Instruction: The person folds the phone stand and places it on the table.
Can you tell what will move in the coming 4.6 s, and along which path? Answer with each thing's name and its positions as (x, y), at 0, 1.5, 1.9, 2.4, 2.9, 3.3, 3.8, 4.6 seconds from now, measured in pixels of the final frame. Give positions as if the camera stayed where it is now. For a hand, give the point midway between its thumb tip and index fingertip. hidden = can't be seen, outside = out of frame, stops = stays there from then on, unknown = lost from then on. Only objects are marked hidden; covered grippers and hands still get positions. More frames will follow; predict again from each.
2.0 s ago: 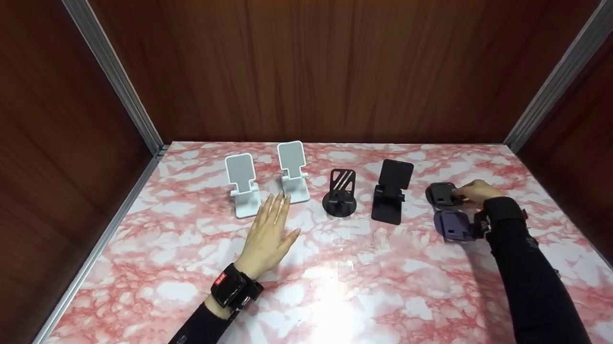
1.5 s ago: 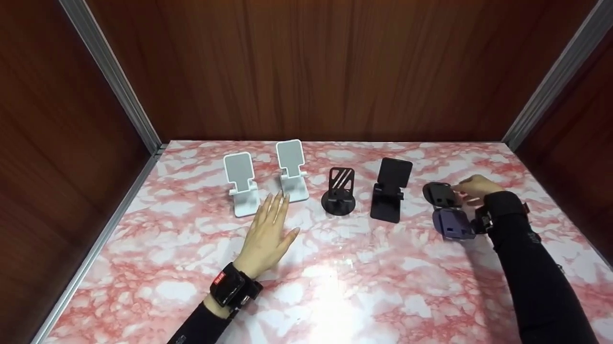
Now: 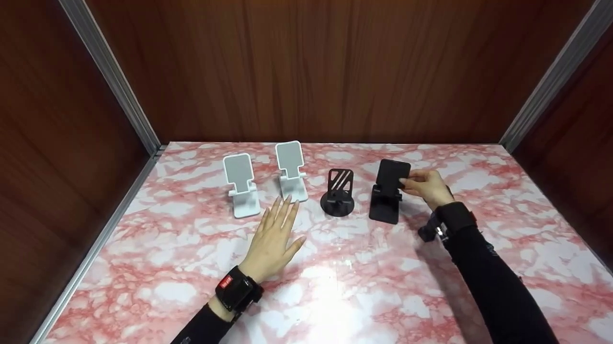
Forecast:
black rectangular folding phone stand: (389, 191) (381, 203) (365, 210) (338, 218) (327, 221) stops
left hand: (305, 217) (310, 222) (313, 224) (315, 222) (319, 228) (320, 233) stops
right hand: (404, 177) (400, 186) (385, 194) (358, 201) (346, 206) (343, 203) (337, 199) (336, 203)

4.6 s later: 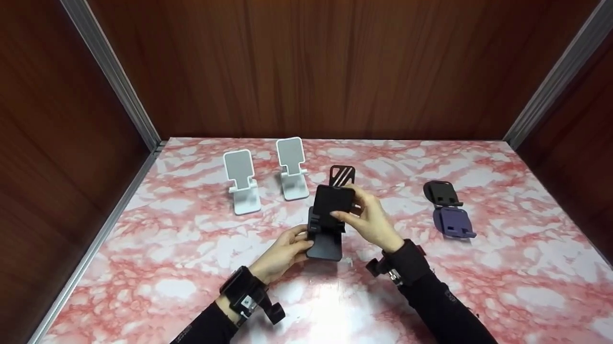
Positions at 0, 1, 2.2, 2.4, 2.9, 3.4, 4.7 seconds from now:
black rectangular folding phone stand: (329, 222) (328, 225) (321, 226) (321, 226) (311, 214) stops
left hand: (322, 232) (322, 232) (316, 224) (316, 221) (305, 214) (301, 212) (306, 214)
right hand: (337, 200) (338, 199) (329, 216) (328, 215) (326, 202) (331, 211) (333, 219)

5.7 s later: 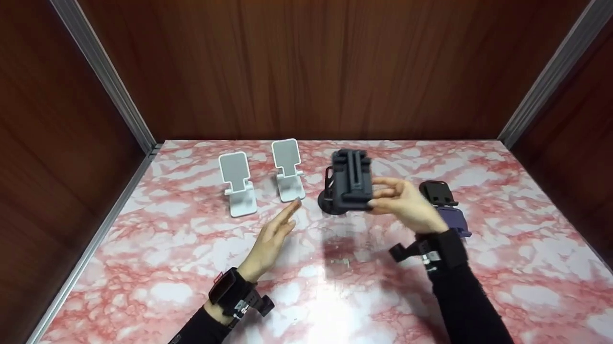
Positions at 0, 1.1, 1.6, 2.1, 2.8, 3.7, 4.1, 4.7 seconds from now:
black rectangular folding phone stand: (351, 180) (402, 179) (401, 189) (401, 191) (402, 191) (399, 186) (403, 192) (403, 192)
right hand: (371, 191) (420, 186) (419, 193) (422, 193) (421, 192) (393, 181) (366, 182) (352, 183)

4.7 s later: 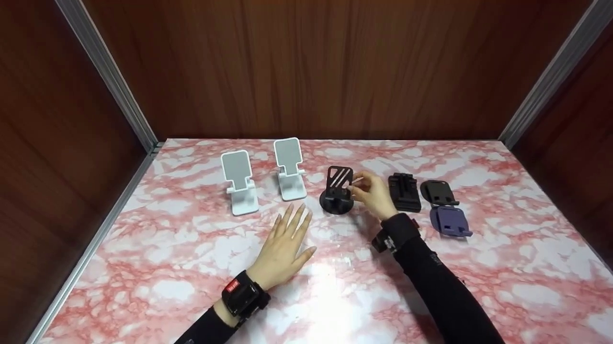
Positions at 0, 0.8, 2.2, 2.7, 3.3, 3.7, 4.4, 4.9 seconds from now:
black slotted phone stand with round base: (337, 191) (341, 193) (316, 218) (314, 215) (316, 221) (315, 219) (316, 219) (314, 226)
left hand: (317, 227) (312, 219) (307, 220) (304, 214) (306, 215) (305, 213) (306, 211) (313, 219)
right hand: (354, 182) (358, 184) (334, 209) (337, 211) (338, 220) (338, 212) (329, 209) (326, 215)

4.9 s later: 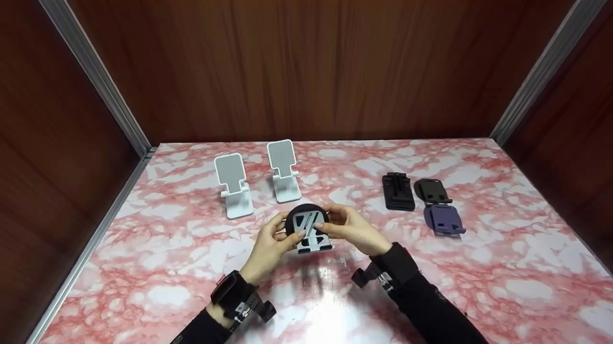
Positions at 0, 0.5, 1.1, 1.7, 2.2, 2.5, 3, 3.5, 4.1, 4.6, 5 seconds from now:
black slotted phone stand with round base: (308, 227) (309, 231) (310, 233) (315, 234) (351, 229) (390, 227) (408, 228) (407, 229) (406, 230) (422, 231) (422, 231)
left hand: (307, 221) (308, 224) (310, 228) (311, 228) (307, 214) (306, 213) (304, 216) (304, 217) (304, 219) (299, 211) (287, 180)
right hand: (320, 216) (320, 221) (320, 225) (322, 226) (358, 216) (396, 212) (417, 210) (416, 219) (416, 215) (395, 199) (378, 197)

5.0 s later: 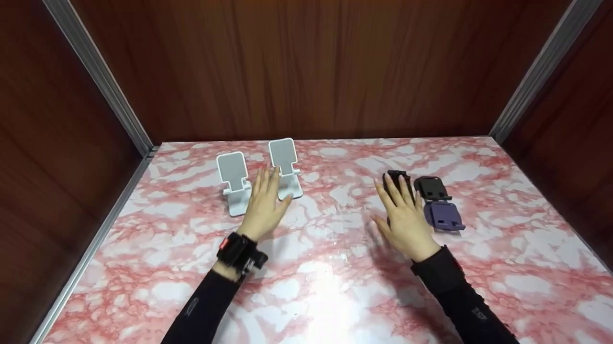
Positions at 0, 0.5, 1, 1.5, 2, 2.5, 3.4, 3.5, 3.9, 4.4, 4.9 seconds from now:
white folding phone stand with grey pad: (285, 168) (285, 168) (287, 169) (289, 170) (318, 173) (350, 191) (346, 196) (346, 197) (347, 198) (356, 202) (358, 201)
left hand: (289, 178) (277, 152) (281, 159) (286, 160) (313, 159) (344, 177) (340, 178) (339, 177) (338, 177) (344, 189) (349, 191)

